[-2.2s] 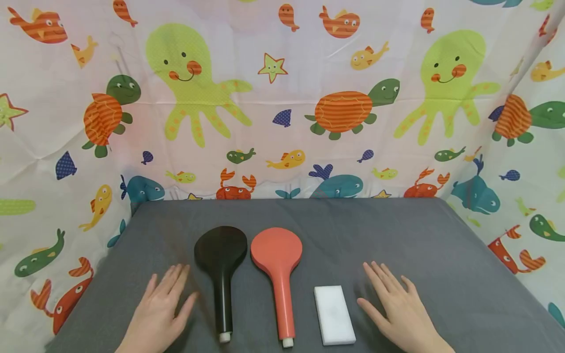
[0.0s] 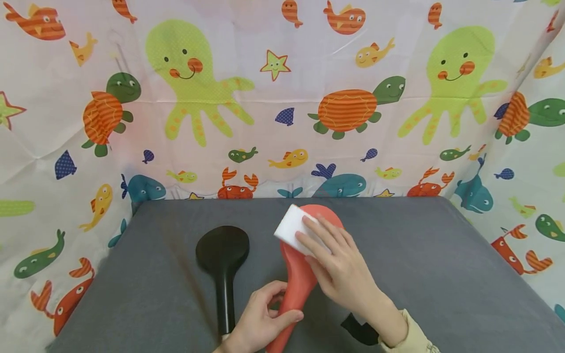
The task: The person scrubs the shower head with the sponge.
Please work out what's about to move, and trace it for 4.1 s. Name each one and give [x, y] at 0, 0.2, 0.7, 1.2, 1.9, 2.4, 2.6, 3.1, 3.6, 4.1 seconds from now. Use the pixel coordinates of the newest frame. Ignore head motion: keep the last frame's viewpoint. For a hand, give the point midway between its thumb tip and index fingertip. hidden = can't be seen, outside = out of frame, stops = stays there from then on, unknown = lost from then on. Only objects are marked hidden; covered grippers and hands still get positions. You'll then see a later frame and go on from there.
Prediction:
red shower head: [299, 270] [304, 268] [297, 277] [301, 266] [302, 263] [294, 266] [298, 260] [292, 235] [298, 256] [275, 232]
white sponge: [297, 230] [313, 215] [288, 250] [304, 232] [324, 209] [295, 243] [323, 206] [290, 264] [336, 205] [289, 255]
left hand: [303, 299] [304, 299] [301, 294] [302, 296] [302, 295] [298, 289] [299, 293] [295, 286] [297, 286] [287, 278]
right hand: [304, 246] [315, 233] [298, 263] [311, 249] [322, 225] [307, 258] [325, 221] [304, 276] [335, 218] [302, 267]

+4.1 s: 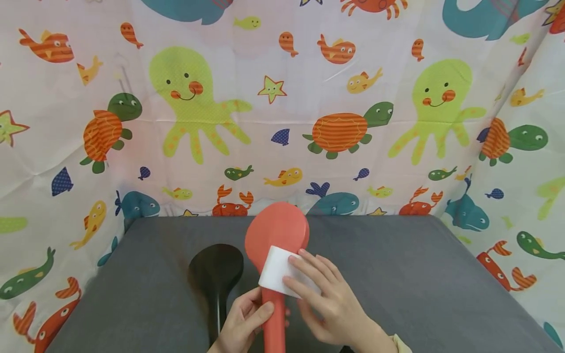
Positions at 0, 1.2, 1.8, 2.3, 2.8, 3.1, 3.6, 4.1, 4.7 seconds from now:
red shower head: [269, 249] [295, 283] [293, 282] [279, 271] [293, 277] [295, 276] [292, 281] [295, 278] [289, 274]
white sponge: [282, 272] [337, 226] [338, 231] [327, 254] [322, 228] [340, 231] [326, 234] [336, 235] [314, 232]
left hand: [280, 296] [287, 319] [287, 310] [281, 303] [282, 306] [280, 305] [276, 296] [273, 299] [270, 298]
right hand: [296, 284] [345, 233] [345, 236] [332, 247] [329, 232] [341, 228] [330, 241] [336, 236] [309, 250]

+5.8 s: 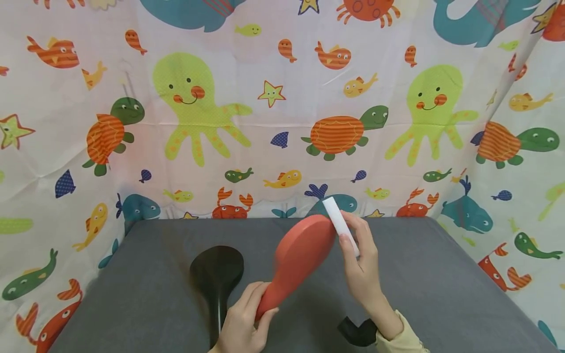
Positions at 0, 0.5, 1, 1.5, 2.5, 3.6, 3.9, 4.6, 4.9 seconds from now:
red shower head: [295, 267] [279, 264] [280, 236] [283, 274] [271, 264] [268, 243] [253, 252] [246, 248] [240, 250]
white sponge: [341, 225] [326, 241] [276, 258] [310, 224] [295, 249] [274, 274] [268, 325] [264, 304] [266, 316]
left hand: [280, 295] [276, 286] [287, 302] [285, 299] [280, 289] [272, 281] [259, 271] [255, 269] [254, 269]
right hand: [340, 224] [330, 242] [279, 274] [305, 237] [295, 257] [278, 284] [273, 331] [270, 314] [274, 322]

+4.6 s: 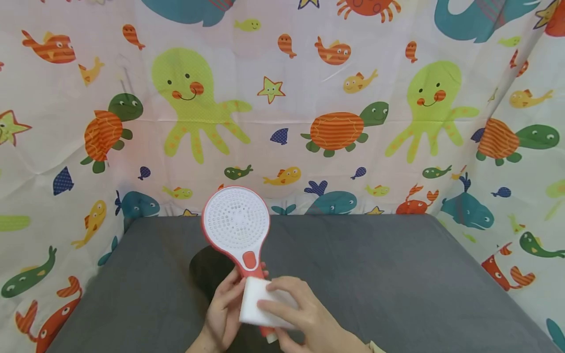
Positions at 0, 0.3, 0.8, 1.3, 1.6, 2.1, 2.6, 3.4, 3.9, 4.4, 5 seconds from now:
red shower head: [245, 247] [239, 249] [237, 248] [252, 258] [244, 253] [256, 262] [243, 256] [252, 244] [244, 248] [246, 247] [240, 247]
white sponge: [262, 303] [264, 315] [261, 296] [281, 260] [272, 292] [286, 267] [256, 318] [254, 283] [259, 287] [258, 283] [261, 260]
left hand: [253, 268] [253, 267] [249, 262] [264, 272] [258, 270] [268, 278] [253, 266] [257, 273] stops
right hand: [269, 313] [272, 321] [265, 303] [281, 262] [273, 292] [285, 268] [261, 324] [257, 293] [263, 299] [263, 294] [263, 275]

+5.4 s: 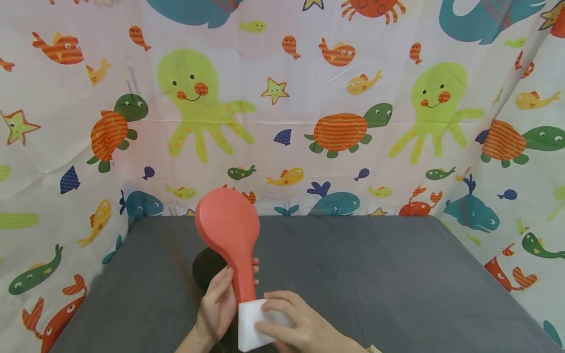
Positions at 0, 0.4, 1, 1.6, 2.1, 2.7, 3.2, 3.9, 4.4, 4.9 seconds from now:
red shower head: [237, 249] [248, 249] [239, 249] [229, 246] [253, 258] [245, 251] [251, 256] [227, 246] [226, 246] [218, 245]
white sponge: [260, 324] [264, 283] [268, 317] [263, 299] [284, 259] [271, 301] [277, 277] [233, 334] [252, 324] [256, 311]
left hand: [248, 261] [258, 271] [252, 264] [246, 261] [262, 273] [253, 265] [257, 268] [237, 255] [237, 256] [232, 254]
right hand: [264, 332] [267, 293] [272, 321] [267, 306] [285, 257] [273, 292] [278, 269] [245, 346] [259, 332] [258, 327]

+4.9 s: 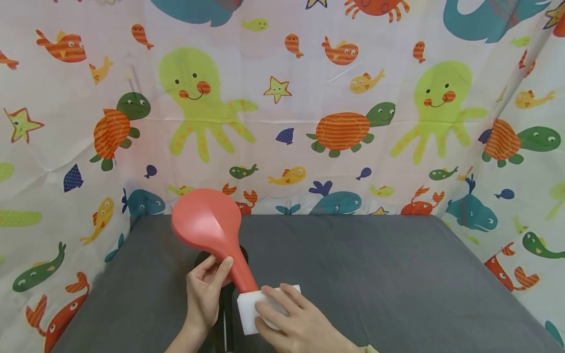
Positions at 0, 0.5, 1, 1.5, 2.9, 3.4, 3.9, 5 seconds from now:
red shower head: [221, 243] [218, 242] [231, 247] [258, 258] [284, 280] stops
black shower head: [225, 294] [225, 294] [225, 294] [225, 294] [225, 294] [225, 294] [222, 281] [254, 262]
white sponge: [260, 310] [255, 313] [265, 322] [290, 313] [337, 322] [340, 328] [336, 323] [298, 278]
left hand: [235, 253] [231, 250] [239, 253] [263, 268] [286, 288] [251, 273] [223, 292] [255, 288]
right hand: [261, 326] [262, 323] [272, 326] [298, 321] [333, 316] [342, 305] [332, 317] [299, 291]

